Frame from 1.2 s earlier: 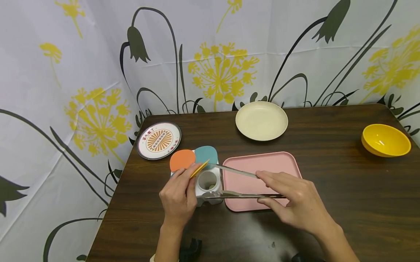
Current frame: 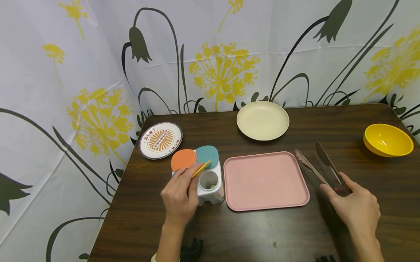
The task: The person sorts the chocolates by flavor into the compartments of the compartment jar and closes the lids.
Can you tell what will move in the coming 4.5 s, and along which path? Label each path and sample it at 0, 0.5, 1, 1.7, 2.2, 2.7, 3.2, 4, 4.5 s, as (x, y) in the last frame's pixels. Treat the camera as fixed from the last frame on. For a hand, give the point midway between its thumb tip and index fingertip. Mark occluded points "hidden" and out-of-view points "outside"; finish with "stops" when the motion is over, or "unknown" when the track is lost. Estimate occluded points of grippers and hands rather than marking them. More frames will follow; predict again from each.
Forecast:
yellow jar lid: (201, 169) (201, 169) (201, 169) (201, 169) (202, 169) (202, 170) (203, 171) (205, 180) (206, 181)
right hand: (322, 177) (325, 179) (324, 178) (324, 178) (319, 166) (243, 176) (212, 172) (204, 180) (203, 182)

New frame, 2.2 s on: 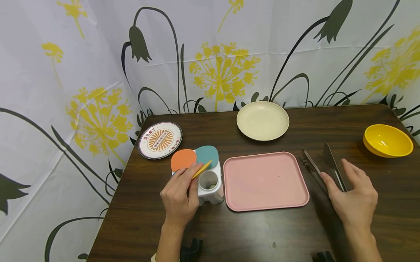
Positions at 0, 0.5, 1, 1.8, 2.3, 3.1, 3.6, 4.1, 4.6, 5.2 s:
yellow jar lid: (202, 170) (202, 170) (203, 171) (204, 180) (205, 181) (208, 181) stops
right hand: (319, 167) (243, 176) (211, 173) (203, 180) (203, 183) (202, 187) (204, 190) stops

